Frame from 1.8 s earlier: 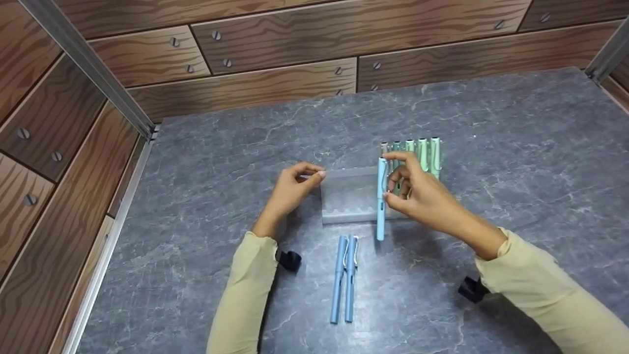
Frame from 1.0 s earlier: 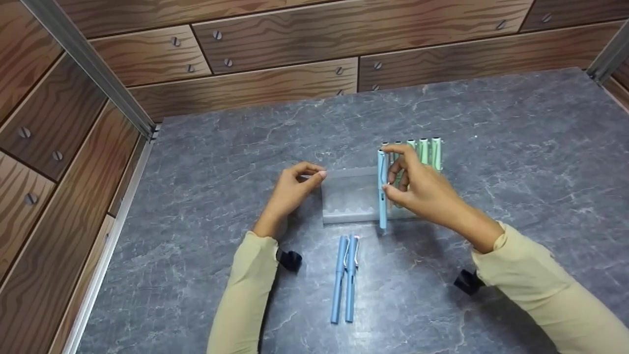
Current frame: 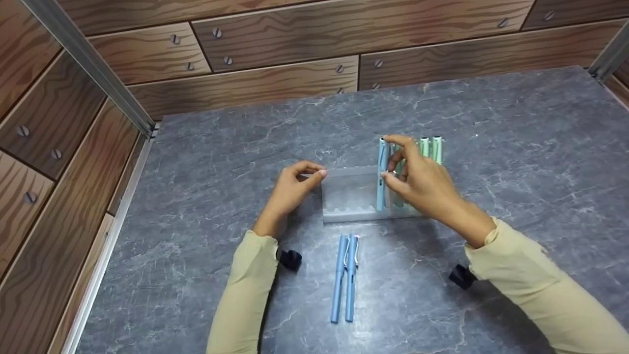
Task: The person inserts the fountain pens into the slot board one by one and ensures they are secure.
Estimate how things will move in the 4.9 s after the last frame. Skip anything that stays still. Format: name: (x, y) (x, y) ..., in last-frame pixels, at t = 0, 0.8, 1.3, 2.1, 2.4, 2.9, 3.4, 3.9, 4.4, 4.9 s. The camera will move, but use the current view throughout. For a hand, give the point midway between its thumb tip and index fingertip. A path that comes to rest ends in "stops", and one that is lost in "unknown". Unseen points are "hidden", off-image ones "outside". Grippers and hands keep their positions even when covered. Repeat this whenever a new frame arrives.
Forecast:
right hand: (390, 162) (385, 165) (384, 167) (382, 165) (381, 165) (382, 166) (376, 191) (373, 213) (370, 228) (368, 243)

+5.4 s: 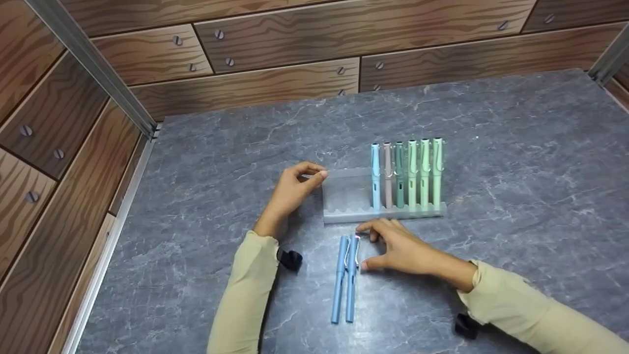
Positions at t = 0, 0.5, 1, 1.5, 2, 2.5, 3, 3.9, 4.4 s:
blue fountain pen: (351, 279) (351, 279) (352, 279) (355, 277) (365, 270) (369, 266) (372, 265) (377, 251) (380, 242)
right hand: (367, 251) (364, 255) (363, 255) (366, 253) (374, 246) (378, 243) (382, 240) (383, 227) (386, 219)

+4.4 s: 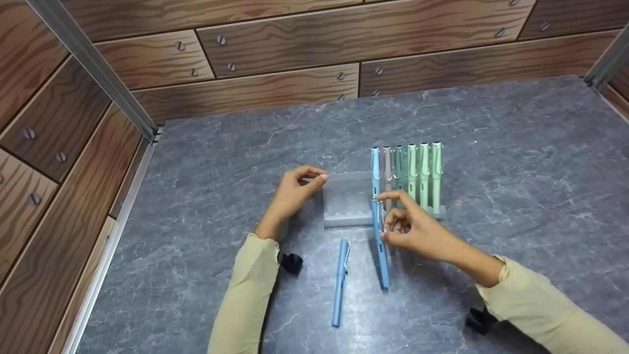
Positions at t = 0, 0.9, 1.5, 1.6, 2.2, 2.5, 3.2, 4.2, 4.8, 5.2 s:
blue fountain pen: (380, 245) (373, 221) (372, 210) (372, 208) (371, 191) (370, 186) (368, 182) stops
right hand: (386, 222) (379, 203) (379, 194) (380, 192) (381, 180) (380, 176) (377, 173) (374, 175) stops

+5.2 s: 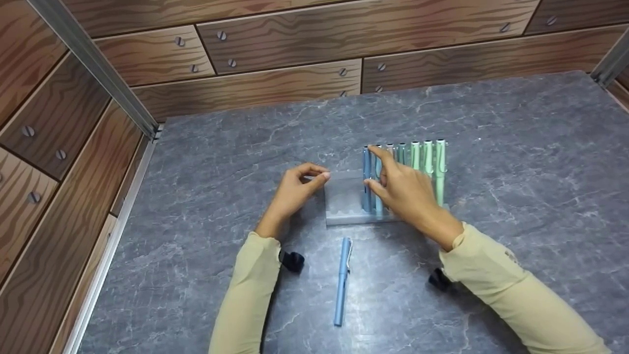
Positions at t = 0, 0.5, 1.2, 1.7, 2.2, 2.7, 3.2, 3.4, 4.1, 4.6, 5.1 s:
right hand: (374, 170) (373, 177) (365, 212) (360, 236) (358, 249) (357, 254) (356, 257) (355, 258) (355, 258) (355, 257) (361, 252)

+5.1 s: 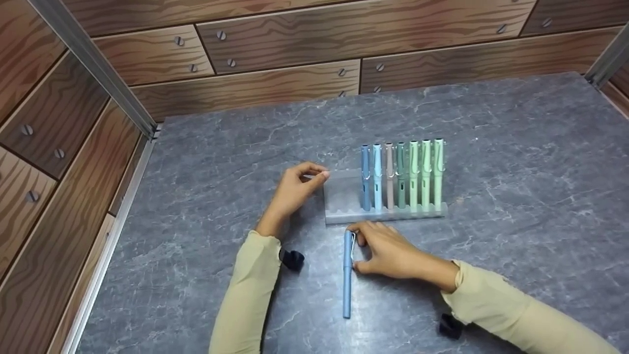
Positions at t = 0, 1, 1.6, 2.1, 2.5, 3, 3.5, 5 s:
blue fountain pen: (348, 274) (358, 259) (360, 249) (356, 241) (359, 231) (360, 205) (361, 194) (357, 179)
right hand: (360, 250) (369, 237) (373, 228) (371, 221) (374, 211) (375, 188) (374, 178) (367, 169)

